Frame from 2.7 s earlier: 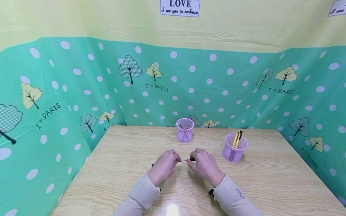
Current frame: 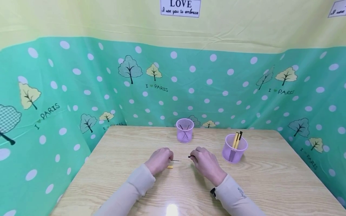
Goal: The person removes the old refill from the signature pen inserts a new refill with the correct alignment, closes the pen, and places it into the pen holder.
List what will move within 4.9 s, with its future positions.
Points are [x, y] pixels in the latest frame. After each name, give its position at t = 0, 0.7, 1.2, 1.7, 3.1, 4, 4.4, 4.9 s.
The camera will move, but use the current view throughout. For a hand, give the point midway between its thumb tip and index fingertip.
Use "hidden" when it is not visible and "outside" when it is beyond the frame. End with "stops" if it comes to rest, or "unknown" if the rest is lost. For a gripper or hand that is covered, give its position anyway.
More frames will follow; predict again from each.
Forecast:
left hand: [167, 161] [164, 163] [164, 163] [164, 163] [164, 151] [176, 137] [183, 134] [187, 134]

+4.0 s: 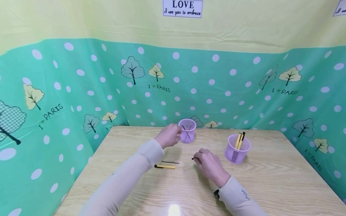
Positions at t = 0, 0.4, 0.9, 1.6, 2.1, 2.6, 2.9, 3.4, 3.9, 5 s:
thin pen refill: [189, 131] [189, 131] hidden hidden hidden hidden hidden hidden hidden [185, 119]
left hand: [179, 137] [185, 135] [189, 135] [191, 135] [191, 136] [192, 137] [192, 136] [192, 130] [191, 124] [184, 123]

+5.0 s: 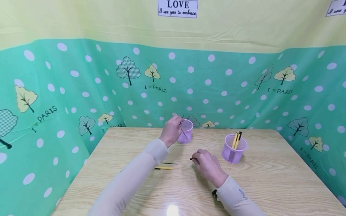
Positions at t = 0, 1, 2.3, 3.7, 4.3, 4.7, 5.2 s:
thin pen refill: [181, 120] [180, 129] [178, 141] [178, 157] [182, 159] [182, 159] [185, 159]
left hand: [181, 123] [178, 134] [175, 144] [175, 158] [177, 161] [178, 161] [181, 161]

